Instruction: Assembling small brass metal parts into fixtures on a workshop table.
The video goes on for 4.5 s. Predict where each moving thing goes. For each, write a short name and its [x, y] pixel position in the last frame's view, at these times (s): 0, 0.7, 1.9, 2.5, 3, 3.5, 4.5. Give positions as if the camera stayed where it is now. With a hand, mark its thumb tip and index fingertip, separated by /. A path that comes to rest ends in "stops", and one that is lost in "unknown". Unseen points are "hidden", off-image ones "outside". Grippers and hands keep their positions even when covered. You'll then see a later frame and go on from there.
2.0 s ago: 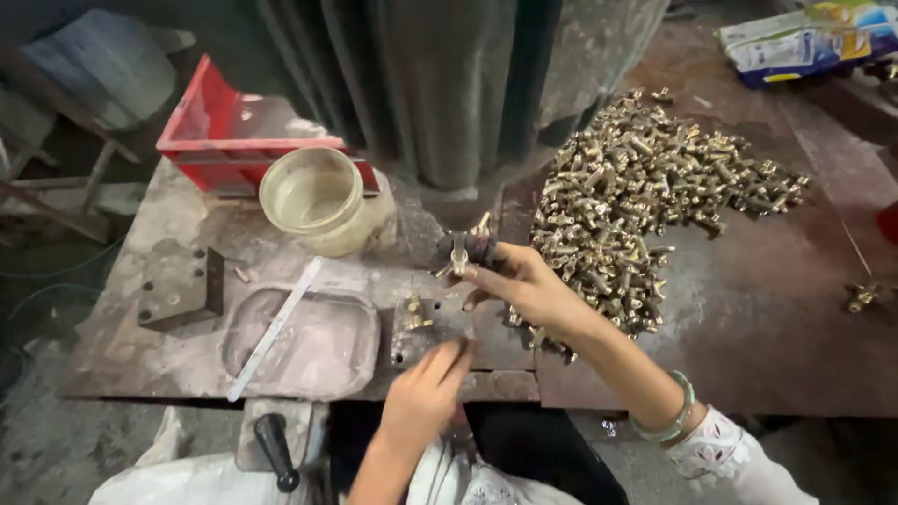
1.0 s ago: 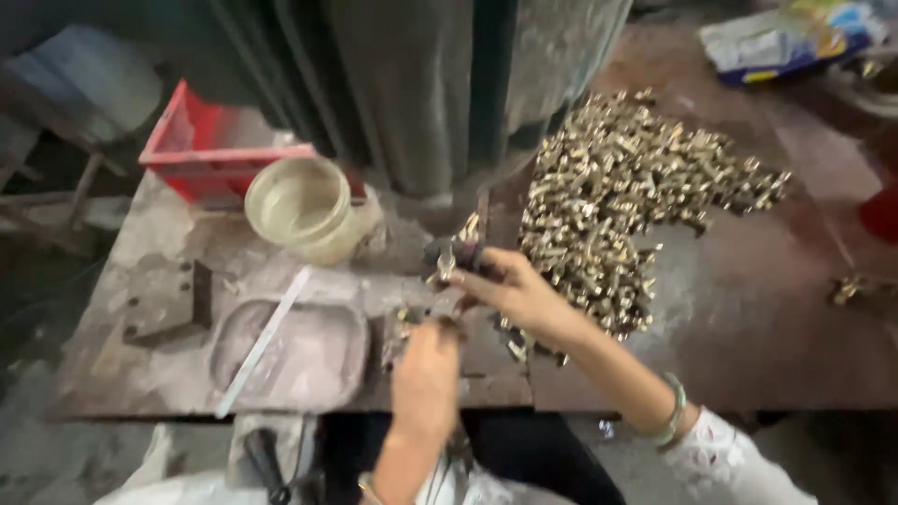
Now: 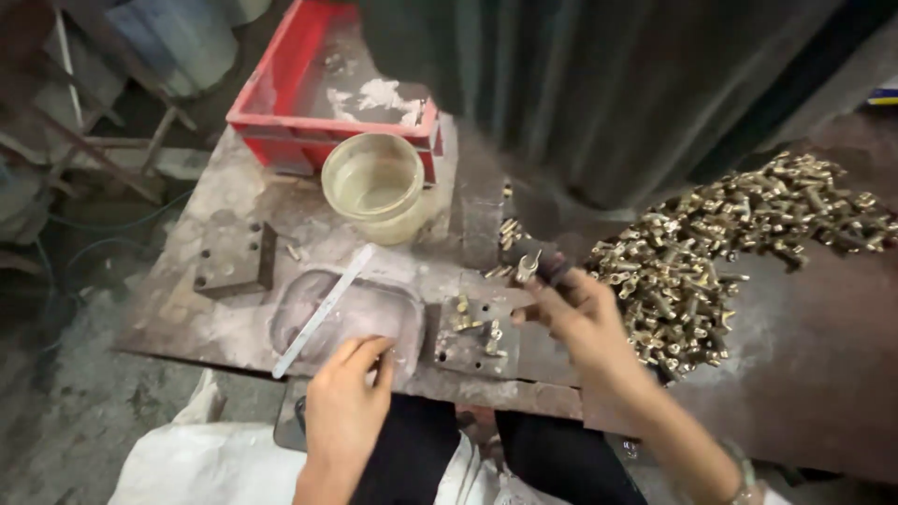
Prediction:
yellowish brass valve body: [463, 316] [463, 316] [461, 335] [461, 328] stops
brass valve body: [494, 339] [494, 339] [494, 339] [494, 339] [494, 339] [513, 312] [518, 259]
dark gripping rag: [549, 264] [549, 265] [545, 268] [533, 306] [534, 306] [536, 306] [543, 252]
small brass plug: [376, 363] [420, 363] hidden hidden hidden hidden hidden
left hand: [387, 357]/[387, 342] [422, 374]/[423, 362] [462, 342]/[449, 323] [492, 338]/[508, 308] [452, 441]/[465, 426] [524, 329]/[506, 293] [538, 326]/[538, 312]
right hand: [533, 285]/[524, 278] [530, 288]/[523, 282] [529, 292]/[518, 284] [525, 322]/[514, 300] [529, 446]/[533, 427] [521, 332]/[514, 309] [535, 271]/[523, 274]

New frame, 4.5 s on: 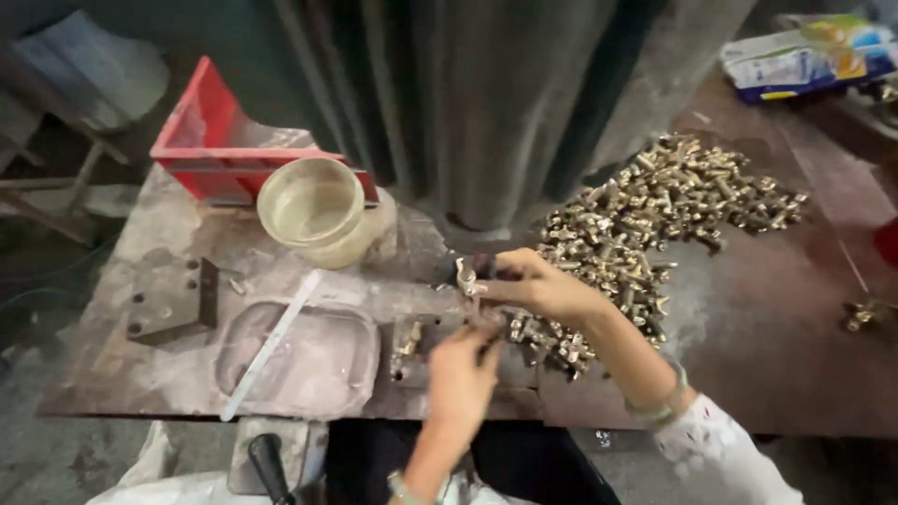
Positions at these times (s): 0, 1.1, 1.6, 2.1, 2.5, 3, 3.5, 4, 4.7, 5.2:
brass valve body: hidden hidden [503, 376] [528, 380] [507, 404] [458, 369] [448, 360] stops
dark gripping rag: [484, 268] [488, 268] [488, 276] [484, 268] [430, 286] [427, 288] [452, 263] [445, 256] [447, 263] [445, 244]
small brass plug: hidden hidden hidden hidden hidden hidden hidden [365, 391] [436, 382] hidden
left hand: [491, 339]/[491, 325] [463, 387]/[475, 352] [478, 401]/[488, 373] [514, 399]/[516, 382] [500, 413]/[504, 390] [455, 383]/[444, 346] [504, 412]/[514, 394] [348, 390]/[356, 378] [434, 399]/[427, 389] [423, 340]/[400, 322]
right hand: [479, 286]/[469, 291] [485, 291]/[465, 284] [481, 294]/[461, 287] [474, 295]/[459, 285] [432, 312]/[418, 268] [438, 320]/[417, 275] [434, 263]/[440, 275] [433, 267]/[441, 290] stops

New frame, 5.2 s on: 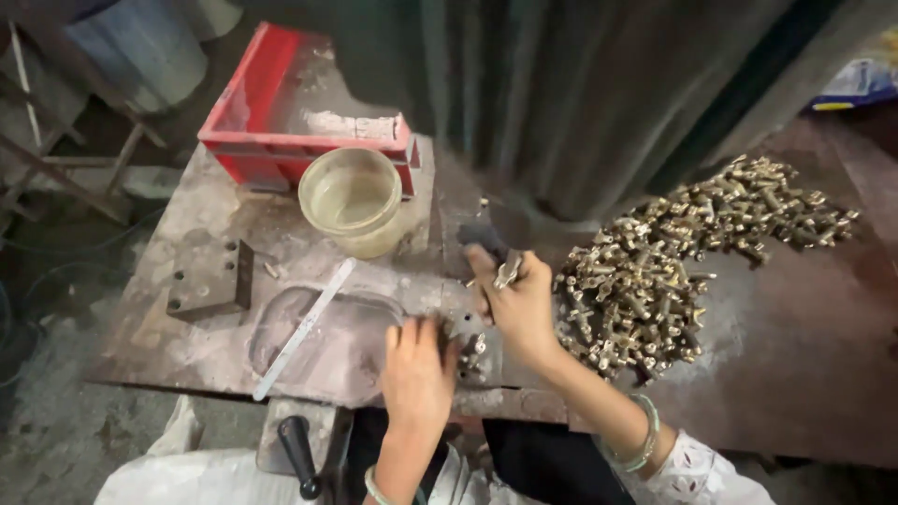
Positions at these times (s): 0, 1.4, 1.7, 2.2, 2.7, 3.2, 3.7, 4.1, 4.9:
yellowish brass valve body: hidden [454, 288] [473, 330] [450, 326] stops
brass valve body: [507, 272] [505, 275] [513, 317] hidden hidden hidden hidden hidden hidden
brass valve body: [476, 352] [476, 352] [476, 352] [476, 352] [489, 339] [492, 302] [499, 289] [517, 292] [502, 284]
brass valve body: hidden hidden hidden hidden hidden hidden hidden [557, 400] [491, 370]
dark gripping rag: [483, 238] [485, 240] [489, 298] [515, 430] [506, 327] [526, 312] [527, 294] [536, 278] [525, 267]
left hand: [450, 336]/[429, 315] [450, 313]/[425, 267] [466, 328]/[462, 306] [466, 429]/[467, 404] [509, 352]/[489, 322] [506, 309]/[472, 285] [561, 381]/[545, 347] [552, 418]/[550, 382] [483, 379]/[486, 343]
right hand: [469, 260]/[471, 287] [468, 278]/[470, 283] [479, 302]/[479, 291] [532, 420]/[511, 403] [501, 366]/[497, 339] [509, 316]/[502, 304] [503, 306]/[497, 299] [525, 293]/[508, 292] [515, 296]/[498, 295]

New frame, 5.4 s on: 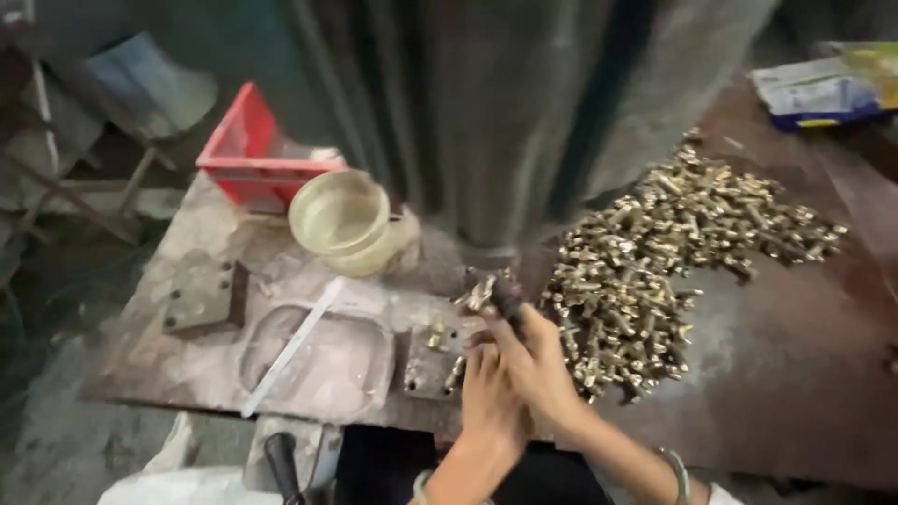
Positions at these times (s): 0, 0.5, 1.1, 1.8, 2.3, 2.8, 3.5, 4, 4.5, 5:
yellowish brass valve body: [436, 337] [436, 337] [436, 337] [444, 324] [438, 379] [438, 312] [445, 323] stops
brass valve body: [456, 372] [456, 372] [456, 372] [456, 372] [456, 372] [456, 372] [456, 372] [473, 309] [487, 290] [499, 284]
dark gripping rag: [505, 296] [510, 285] [504, 279] [508, 285] [509, 283] [506, 290] [496, 410] [496, 312] [520, 283] [523, 271]
small brass plug: [436, 362] [367, 383] [445, 385] hidden hidden hidden hidden hidden hidden hidden
left hand: [527, 386]/[525, 363] [360, 386]/[365, 378] [440, 406]/[432, 392] [446, 337]/[431, 318] [438, 385]/[423, 359] [427, 332]/[396, 293] [409, 397]/[421, 385] [473, 330]/[459, 302] [512, 355]/[527, 340] [522, 395]/[523, 374]
right hand: [488, 317]/[479, 305] [491, 300]/[481, 293] [492, 300]/[481, 288] [495, 309]/[483, 297] [493, 303]/[480, 296] [494, 305]/[482, 303] [500, 446]/[491, 420] [480, 338]/[473, 313] [501, 293]/[492, 292] [504, 286]/[490, 290]

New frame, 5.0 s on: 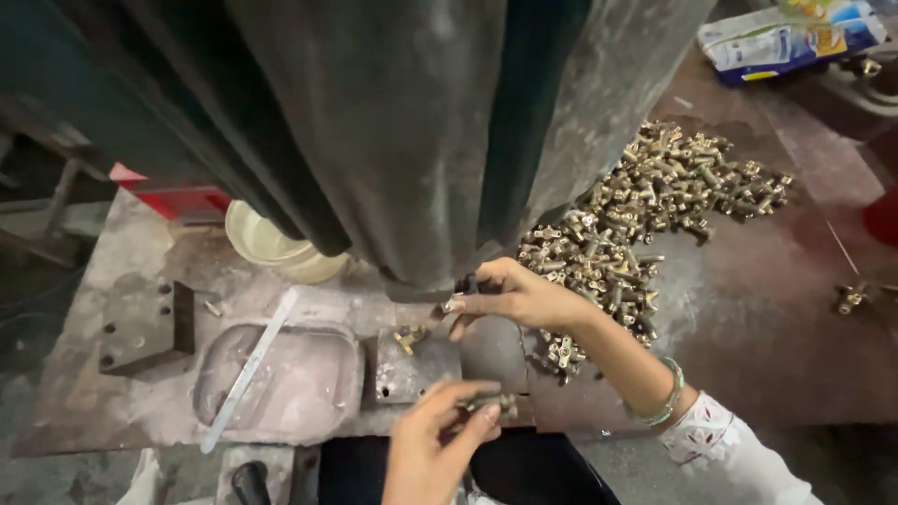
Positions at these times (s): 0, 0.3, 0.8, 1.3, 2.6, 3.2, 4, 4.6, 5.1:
yellowish brass valve body: [408, 339] [408, 339] [408, 339] [408, 339] [408, 339] [403, 368] [409, 357] [413, 350] [413, 350]
brass valve body: [453, 303] [451, 308] [449, 307] [440, 304] [441, 309] [437, 307] [450, 355] hidden hidden
brass valve body: [491, 404] [475, 378] [445, 381] [412, 384] [412, 384] [412, 384] [412, 384] [422, 345] [431, 312]
dark gripping rag: [477, 286] [476, 293] [468, 285] [466, 298] [465, 298] [465, 306] [469, 349] [439, 367] [472, 312]
small brass plug: hidden hidden [508, 370] [406, 397] [413, 406] hidden hidden hidden hidden
left hand: [490, 416]/[490, 392] [463, 407]/[476, 373] [427, 391]/[423, 358] [410, 415]/[408, 398] [422, 403]/[401, 395] [404, 386]/[387, 356] [391, 379]/[390, 356] [296, 347]/[288, 320] [440, 323]/[427, 294]
right hand: [459, 304]/[446, 309] [462, 305]/[453, 308] [455, 314]/[438, 314] [450, 319]/[440, 316] [451, 322]/[438, 318] [449, 322]/[441, 325] [466, 362]/[453, 351] [467, 397]/[464, 389] [453, 329]/[441, 307]

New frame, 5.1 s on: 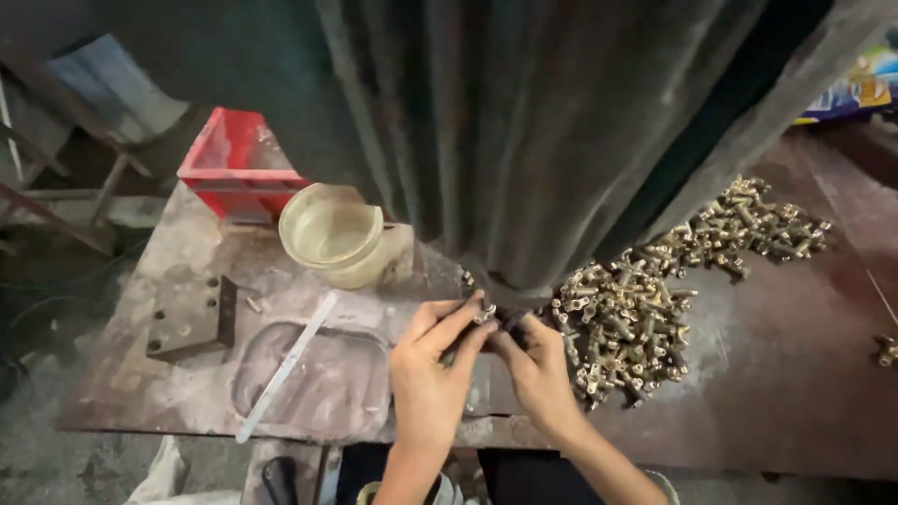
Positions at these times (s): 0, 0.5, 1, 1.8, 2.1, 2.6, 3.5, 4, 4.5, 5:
brass valve body: [484, 314] [506, 319] [509, 297] [482, 311] [491, 307] [484, 315] [484, 314] [484, 309] [485, 317] [486, 357]
brass valve body: hidden hidden [540, 388] [455, 382] stops
dark gripping rag: [511, 321] [514, 311] [523, 293] [506, 312] [516, 302] [508, 305] [507, 305] [507, 304] [508, 317] [507, 353]
small brass plug: hidden hidden hidden hidden [356, 405] [378, 402] [448, 401] hidden hidden hidden
left hand: [487, 327]/[477, 297] [574, 370]/[589, 343] [515, 406]/[516, 374] [525, 402]/[536, 386] [360, 408]/[364, 394] [365, 407]/[364, 393] [452, 411]/[443, 398] [441, 366]/[440, 342] [440, 368]/[420, 328] [424, 376]/[424, 350]
right hand: [491, 336]/[480, 313] [493, 330]/[484, 320] [501, 314]/[491, 312] [491, 327]/[479, 321] [496, 327]/[488, 322] [494, 327]/[479, 320] [496, 325]/[482, 322] [491, 330]/[480, 322] [496, 329]/[483, 326] [501, 366]/[498, 366]

